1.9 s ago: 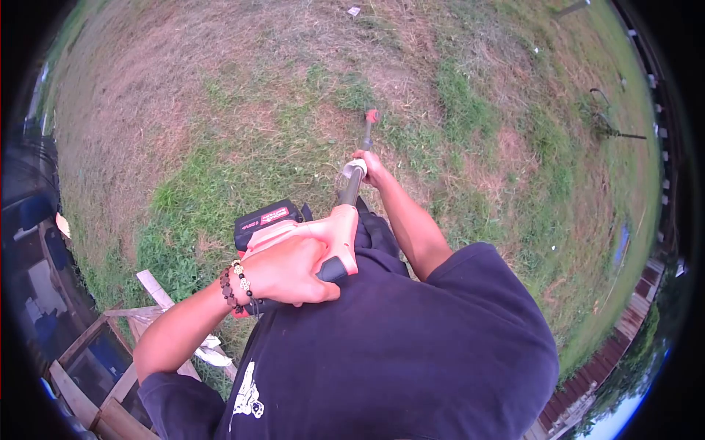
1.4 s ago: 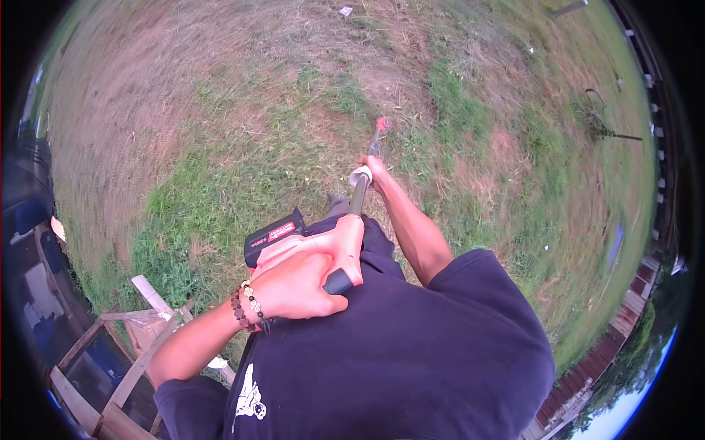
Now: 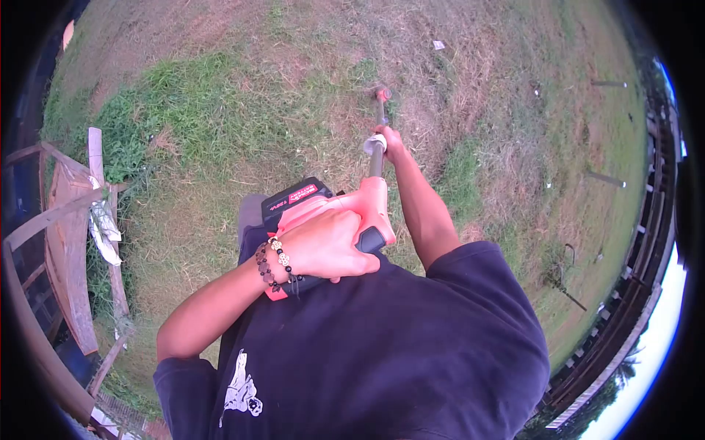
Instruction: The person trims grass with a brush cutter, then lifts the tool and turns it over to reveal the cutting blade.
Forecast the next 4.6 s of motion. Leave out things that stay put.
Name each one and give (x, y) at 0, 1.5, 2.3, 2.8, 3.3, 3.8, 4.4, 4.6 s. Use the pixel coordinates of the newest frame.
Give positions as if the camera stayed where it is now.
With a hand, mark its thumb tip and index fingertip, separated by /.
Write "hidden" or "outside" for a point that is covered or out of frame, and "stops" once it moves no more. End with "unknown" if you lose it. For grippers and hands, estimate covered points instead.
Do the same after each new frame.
orange and black cordless brush cutter: (377, 163) (373, 282) (375, 306) (376, 290) (389, 270) (356, 277) (374, 246) (380, 232)
left hand: (367, 264)/(343, 251) (431, 381)/(420, 377) (442, 395)/(431, 397) (444, 383)/(432, 379) (450, 375)/(438, 368) (442, 358)/(427, 356) (436, 358)/(424, 343) (444, 345)/(435, 330)
right hand: (374, 128)/(374, 133) (342, 228)/(342, 230) (342, 262)/(347, 264) (345, 246)/(348, 248) (360, 226)/(363, 229) (316, 238)/(323, 240) (344, 197)/(345, 202) (352, 186)/(354, 191)

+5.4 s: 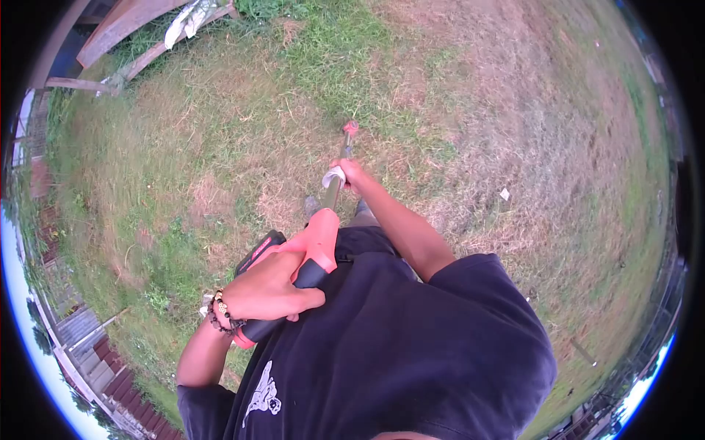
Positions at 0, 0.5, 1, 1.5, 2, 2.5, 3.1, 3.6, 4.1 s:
orange and black cordless brush cutter: (332, 194) (373, 203) (300, 160) (339, 160) (337, 150) (310, 138) (330, 136) (306, 115) (359, 140)
left hand: (318, 296)/(310, 283) (352, 300)/(352, 285) (306, 250)/(288, 257) (278, 231)/(294, 213) (277, 220)/(288, 207) (271, 213)/(248, 208) (265, 191)/(272, 182) (258, 179)/(241, 171) (287, 172)/(281, 162)
right hand: (333, 161)/(331, 166) (374, 172)/(372, 175) (297, 135)/(296, 136) (353, 143)/(353, 146) (348, 137)/(350, 138) (320, 118)/(321, 120) (346, 122)/(347, 126) (318, 98)/(320, 100) (374, 130)/(375, 134)

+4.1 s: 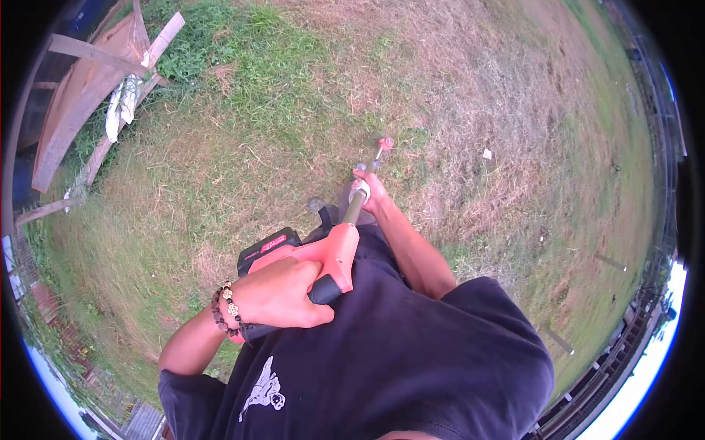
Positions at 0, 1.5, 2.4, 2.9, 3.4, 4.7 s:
orange and black cordless brush cutter: (355, 208) (363, 149) (402, 121) (396, 101) (394, 90) (330, 3)
left hand: (323, 306)/(308, 292) (406, 237)/(371, 233) (439, 186)/(412, 178) (458, 158)/(438, 158) (447, 137)/(436, 136) outside
right hand: (356, 172)/(358, 175) (339, 132)/(339, 134) (379, 108)/(379, 110) (361, 87)/(365, 90) (369, 80)/(370, 82) (314, 24)/(315, 29)

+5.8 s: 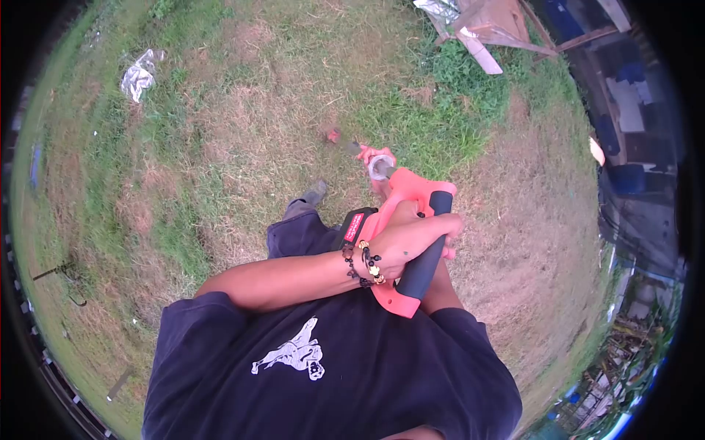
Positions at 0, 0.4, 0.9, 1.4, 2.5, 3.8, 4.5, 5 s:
orange and black cordless brush cutter: (388, 173) (406, 179) (397, 172) (408, 185) (440, 226) (396, 228) (414, 274) (402, 269)
left hand: (456, 225)/(447, 230) (451, 235)/(442, 237) (452, 234)/(439, 230) (452, 244)/(439, 243) (475, 298)/(468, 297) (387, 309)/(384, 313) (403, 339)/(402, 343) (398, 340)/(395, 344)
right hand: (394, 168)/(388, 162) (393, 159)/(386, 154) (375, 160)/(377, 156) (389, 172)/(394, 175) (424, 207)/(428, 211) (392, 204)/(393, 201) (415, 255)/(417, 260) (403, 249)/(406, 250)

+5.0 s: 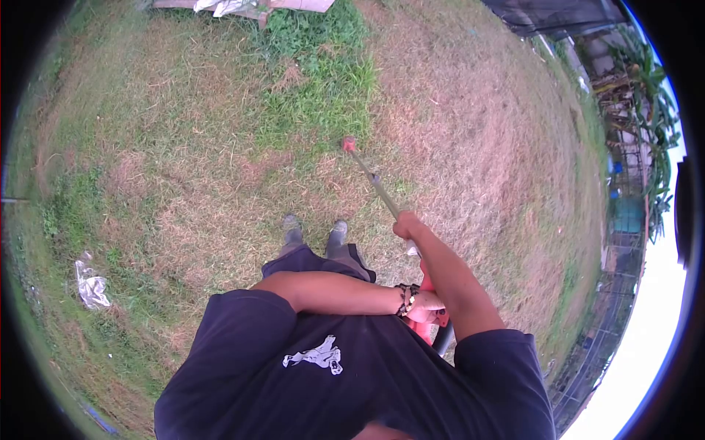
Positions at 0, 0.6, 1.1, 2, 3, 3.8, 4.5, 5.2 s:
orange and black cordless brush cutter: (413, 250) (353, 232) (362, 216) (413, 215) (378, 189) (379, 180) (423, 189) (387, 176)
left hand: (458, 308)/(458, 311) (421, 283)/(428, 276) (412, 276)/(420, 267) (444, 271)/(447, 271) (425, 232)/(427, 233) (430, 218)/(430, 224) (463, 237)/(462, 240) (438, 219)/(438, 223)
right hand: (399, 228)/(401, 224) (333, 215)/(333, 213) (341, 198)/(343, 194) (400, 194)/(404, 191) (361, 172)/(359, 167) (351, 164)/(353, 165) (403, 174)/(403, 177) (364, 163)/(365, 165)

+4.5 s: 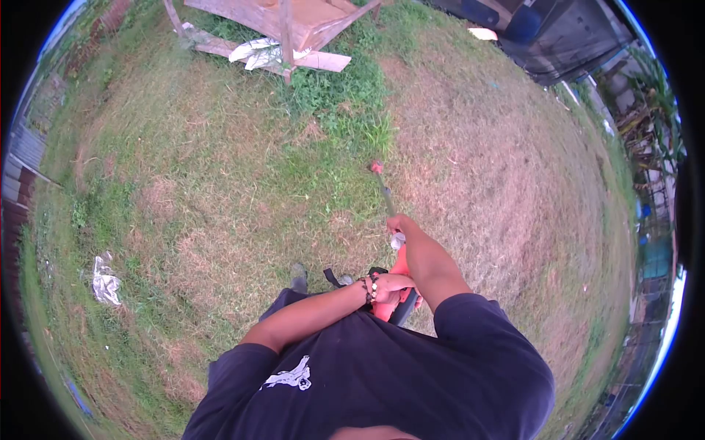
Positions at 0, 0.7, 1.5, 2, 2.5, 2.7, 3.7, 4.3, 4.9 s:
orange and black cordless brush cutter: (398, 242) (360, 227) (360, 229) (403, 245) (399, 246) (379, 238) (312, 224) (348, 227) (385, 247)
left hand: (421, 289)/(420, 293) (396, 269)/(395, 273) (397, 266)/(396, 271) (433, 286)/(433, 288) (431, 288)/(427, 294) (416, 279)/(413, 285) (348, 253)/(348, 257) (380, 265)/(381, 267) (407, 287)/(405, 290)
right hand: (390, 229)/(390, 232) (349, 216)/(350, 218) (343, 218)/(346, 220) (389, 232)/(389, 234) (386, 231)/(387, 234) (365, 224)/(367, 226) (300, 218)/(302, 220) (337, 214)/(339, 217) (376, 230)/(376, 231)

